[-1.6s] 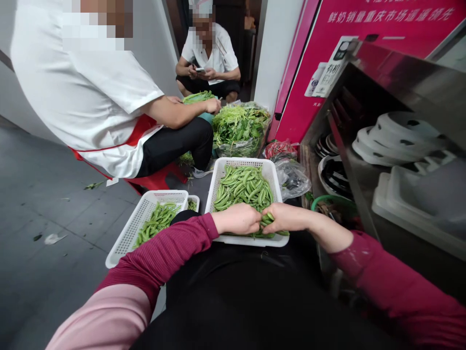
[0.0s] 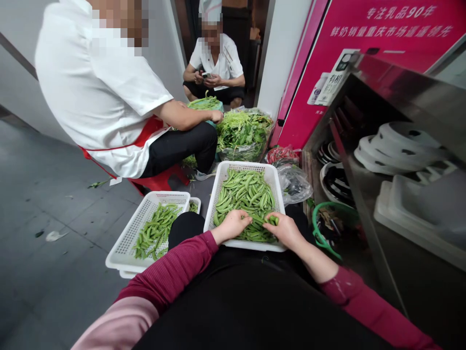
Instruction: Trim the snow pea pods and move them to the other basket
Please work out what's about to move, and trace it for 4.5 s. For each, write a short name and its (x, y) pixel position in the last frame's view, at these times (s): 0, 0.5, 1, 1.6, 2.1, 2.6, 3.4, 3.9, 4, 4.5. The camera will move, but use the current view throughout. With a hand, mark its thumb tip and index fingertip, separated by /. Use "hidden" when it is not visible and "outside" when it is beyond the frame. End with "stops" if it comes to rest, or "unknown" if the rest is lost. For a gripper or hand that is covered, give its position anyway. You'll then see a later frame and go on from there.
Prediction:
handful of snow pea pods: (271, 222) (265, 222) (268, 220) (275, 217) (274, 216) (258, 222) (260, 220) (282, 208) (283, 210) (267, 223)
left hand: (251, 218)/(250, 223) (254, 221)/(252, 225) (251, 219)/(255, 224) (256, 227)/(257, 234) (250, 220)/(252, 225) (241, 220)/(240, 226) (249, 217)/(250, 220) (251, 221)/(252, 224) (248, 220)/(251, 222) (254, 228)/(255, 232)
right hand: (265, 223)/(266, 221) (259, 225)/(259, 221) (261, 220)/(261, 216) (269, 216)/(268, 212) (271, 205)/(268, 208) (257, 225)/(256, 226) (258, 226)/(253, 219) (276, 201)/(273, 198) (278, 202)/(275, 200) (269, 220)/(262, 217)

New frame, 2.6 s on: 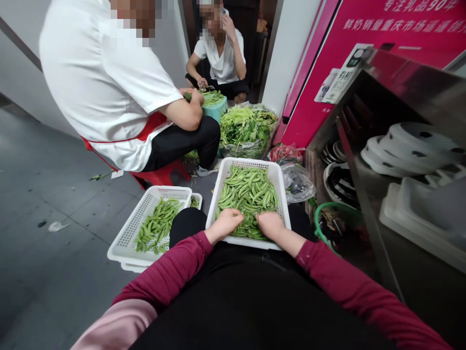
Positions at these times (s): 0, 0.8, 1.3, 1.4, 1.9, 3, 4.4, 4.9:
handful of snow pea pods: (260, 220) (264, 218) (288, 206) (288, 208) (272, 221) (128, 226) hidden hidden
left hand: (244, 217)/(243, 223) (252, 214)/(253, 217) (254, 219)/(255, 222) (252, 217)/(254, 220) (257, 226)/(258, 230) unknown
right hand: (260, 223)/(259, 223) (261, 223)/(257, 216) (281, 199)/(279, 196) (283, 200)/(281, 198) (274, 218)/(266, 214) (142, 197)/(152, 193) (261, 215)/(261, 217) (267, 205)/(264, 210)

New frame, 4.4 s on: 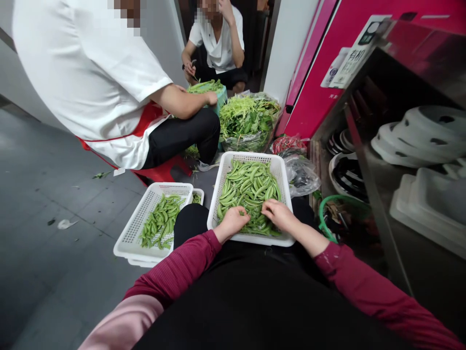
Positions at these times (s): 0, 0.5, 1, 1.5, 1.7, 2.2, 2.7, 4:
handful of snow pea pods: hidden (265, 209) (264, 214) (265, 216) (276, 209) (267, 219) (264, 233) (271, 215)
left hand: (252, 215)/(248, 219) (262, 215)/(260, 218) (263, 219)/(264, 222) (259, 220)/(260, 225) (250, 217)/(254, 221) (260, 232)/(259, 235) (257, 224)/(259, 227) (263, 224)/(266, 225)
right hand: (263, 211)/(263, 213) (269, 202)/(265, 206) (266, 212)/(261, 213) (268, 213)/(263, 213) (280, 201)/(275, 200) unknown

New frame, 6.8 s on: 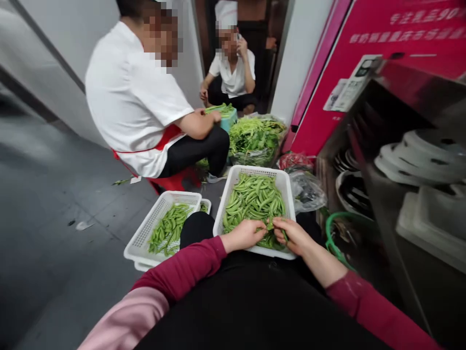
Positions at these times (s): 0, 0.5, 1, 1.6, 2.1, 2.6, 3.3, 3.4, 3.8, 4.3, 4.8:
handful of snow pea pods: (277, 229) (274, 250) (279, 253) (282, 217) (275, 231) (280, 227) (291, 225) (291, 222) (284, 225) (347, 221) (339, 218)
clump of green pea trimmings: hidden hidden hidden hidden hidden hidden hidden hidden hidden (295, 174) (301, 191)
left hand: (265, 229)/(267, 232) (262, 233)/(257, 233) (271, 257)/(265, 257) (254, 219)/(250, 229) (259, 231)/(261, 236) (266, 228)/(267, 235) (271, 231)/(273, 239) (267, 233)/(269, 241) (266, 218)/(266, 227) (319, 175)/(316, 166) (308, 172)/(303, 179)
right hand: (272, 220)/(272, 222) (268, 241)/(266, 246) (274, 245)/(270, 248) (281, 218)/(278, 218) (272, 236)/(270, 235) (271, 231)/(273, 230) (282, 219)/(283, 218) (282, 220)/(281, 215) (279, 216)/(281, 220) (352, 209)/(349, 215) (339, 208)/(338, 208)

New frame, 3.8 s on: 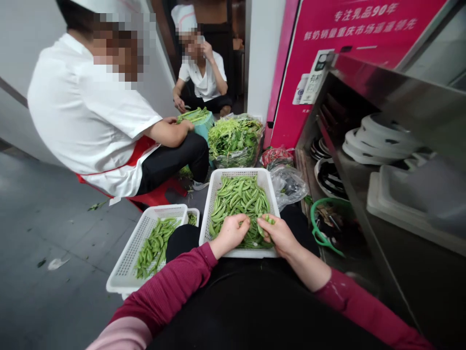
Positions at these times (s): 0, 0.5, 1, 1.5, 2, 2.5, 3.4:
handful of snow pea pods: (265, 226) (323, 210) (314, 208) (258, 240) (261, 233) (266, 237) (260, 228)
clump of green pea trimmings: hidden (275, 170) (285, 185) stops
left hand: (247, 222)/(249, 230) (292, 170)/(289, 161) (281, 169)/(278, 177) (240, 235)/(239, 241) (242, 238)/(243, 240) (255, 239)/(256, 245) (250, 236)/(248, 237)
right hand: (259, 217)/(263, 221) (325, 198)/(324, 203) (313, 199)/(313, 199) (262, 238)/(262, 243) (262, 234)/(263, 235) (255, 229)/(258, 234) (257, 230)/(259, 235)

